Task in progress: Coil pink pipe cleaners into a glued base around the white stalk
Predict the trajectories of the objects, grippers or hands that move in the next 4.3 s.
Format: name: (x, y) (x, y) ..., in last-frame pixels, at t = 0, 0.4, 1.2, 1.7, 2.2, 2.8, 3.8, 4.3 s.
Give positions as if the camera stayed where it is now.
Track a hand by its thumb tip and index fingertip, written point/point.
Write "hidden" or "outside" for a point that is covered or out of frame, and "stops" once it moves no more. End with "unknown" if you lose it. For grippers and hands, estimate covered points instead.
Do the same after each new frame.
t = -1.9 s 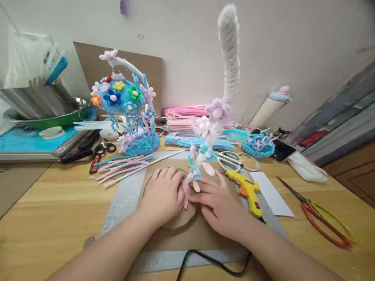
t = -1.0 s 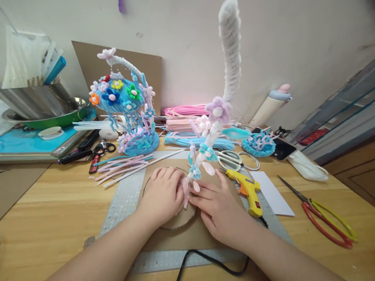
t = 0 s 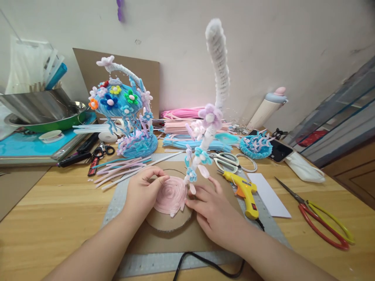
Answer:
white flowered stalk on a round cardboard base with pink coil: (199, 156) (199, 156) (206, 156) (207, 156) (206, 155) (188, 158) (181, 159) (178, 157)
left hand: (165, 176)/(164, 178) (164, 174)/(153, 184) (166, 179)/(165, 168) (183, 195)/(191, 187) (179, 200)/(187, 189) (165, 201)/(177, 193) (166, 200)/(176, 198) (167, 200)/(176, 197)
right hand: (200, 211)/(182, 206) (200, 210)/(182, 204) (202, 221)/(183, 204) (211, 204)/(198, 206) (210, 202)/(197, 173) (199, 194)/(200, 199) (208, 204)/(187, 192) (204, 204)/(185, 183)

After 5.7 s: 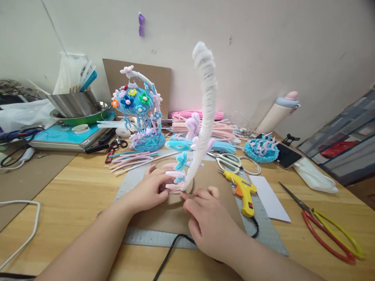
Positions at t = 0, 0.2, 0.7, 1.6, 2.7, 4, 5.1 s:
white flowered stalk on a round cardboard base with pink coil: (198, 156) (198, 157) (200, 157) (201, 156) (203, 153) (182, 143) (182, 143)
left hand: (163, 190)/(176, 188) (163, 190)/(181, 183) (165, 189)/(181, 182) (159, 191)/(182, 180) (171, 194)/(183, 184) (182, 187)/(190, 185) (189, 190)/(198, 187)
right hand: (196, 219)/(187, 216) (195, 219)/(183, 210) (187, 223)/(178, 213) (193, 213)/(188, 215) (199, 185)/(194, 185) (236, 193)/(245, 199) (229, 197)/(224, 197)

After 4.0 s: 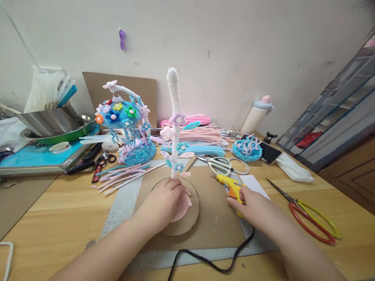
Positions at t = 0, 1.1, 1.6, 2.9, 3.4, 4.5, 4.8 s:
yellow hot glue gun: (233, 187) (234, 195) (224, 204) (217, 203) (223, 209) (233, 189) (233, 189)
left hand: (179, 199)/(186, 196) (186, 201)/(195, 197) (186, 197)/(192, 193) (182, 195)/(186, 199) (182, 198)/(192, 188) (185, 198)/(192, 192) (184, 197)/(191, 192)
right hand: (231, 196)/(240, 202) (226, 204)/(221, 203) (216, 212)/(214, 215) (209, 209)/(205, 211) (217, 216)/(213, 215) (201, 195)/(189, 193) (203, 200)/(188, 197)

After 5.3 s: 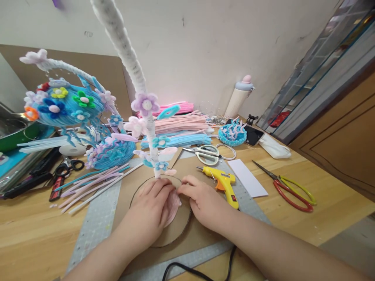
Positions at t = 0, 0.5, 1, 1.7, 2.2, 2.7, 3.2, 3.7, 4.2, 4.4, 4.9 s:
left hand: (169, 200)/(177, 190) (174, 200)/(180, 193) (173, 201)/(179, 195) (175, 201)/(182, 197) (172, 200)/(179, 195) (174, 200)/(179, 196) (174, 201)/(179, 197) (174, 201)/(179, 196) (170, 201)/(179, 196) (171, 201)/(179, 196) (157, 202)/(166, 190)
right hand: (192, 197)/(176, 199) (194, 197)/(176, 196) (196, 196)/(180, 192) (196, 197)/(180, 193) (196, 197)/(181, 192) (192, 197)/(174, 198) (196, 197)/(181, 190) (195, 196)/(181, 191) (188, 183)/(184, 190) (186, 183)/(190, 190) (181, 193)/(179, 197)

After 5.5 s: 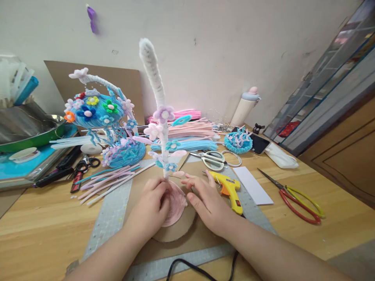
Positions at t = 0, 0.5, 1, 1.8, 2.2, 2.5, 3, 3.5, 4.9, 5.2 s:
left hand: (165, 195)/(173, 192) (174, 199)/(185, 195) (174, 198)/(180, 186) (156, 182)/(153, 186) (147, 174)/(147, 180) (169, 184)/(162, 187) (157, 177)/(156, 182) unknown
right hand: (188, 194)/(183, 190) (189, 195)/(187, 200) (189, 195)/(188, 201) (189, 195)/(187, 200) (190, 196)/(187, 201) (189, 197)/(187, 202) (189, 198)/(188, 204) (190, 199)/(188, 205) (194, 203)/(185, 202) (196, 199)/(187, 193)

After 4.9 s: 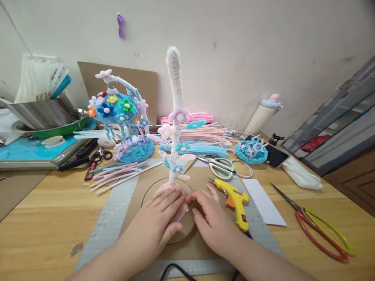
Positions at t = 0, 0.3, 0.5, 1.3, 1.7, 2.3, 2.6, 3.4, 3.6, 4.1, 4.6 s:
yellow hot glue gun: (236, 197) (236, 197) (236, 197) (236, 197) (236, 197) (236, 197) (236, 197) (236, 197) (236, 197) (235, 197) (240, 185)
single pink pipe cleaner: hidden hidden hidden hidden hidden hidden hidden (174, 124) (241, 135) (151, 240) (94, 230)
left hand: (181, 225)/(190, 197) (172, 211)/(180, 194) (173, 211)/(173, 188) (179, 217)/(170, 185) (139, 176)/(139, 171) (161, 201)/(168, 201) (160, 202)/(170, 202) (162, 204)/(172, 204) (168, 212)/(176, 202) (158, 197)/(147, 230) (121, 212)/(132, 214)
right hand: (196, 208)/(187, 206) (199, 205)/(190, 197) (183, 212)/(181, 189) (179, 215)/(175, 190) (204, 198)/(195, 185) (190, 136)/(189, 133) (186, 135)/(186, 131) (199, 105)/(194, 104) (246, 108)/(239, 125) (227, 199)/(241, 217) (240, 200)/(241, 193)

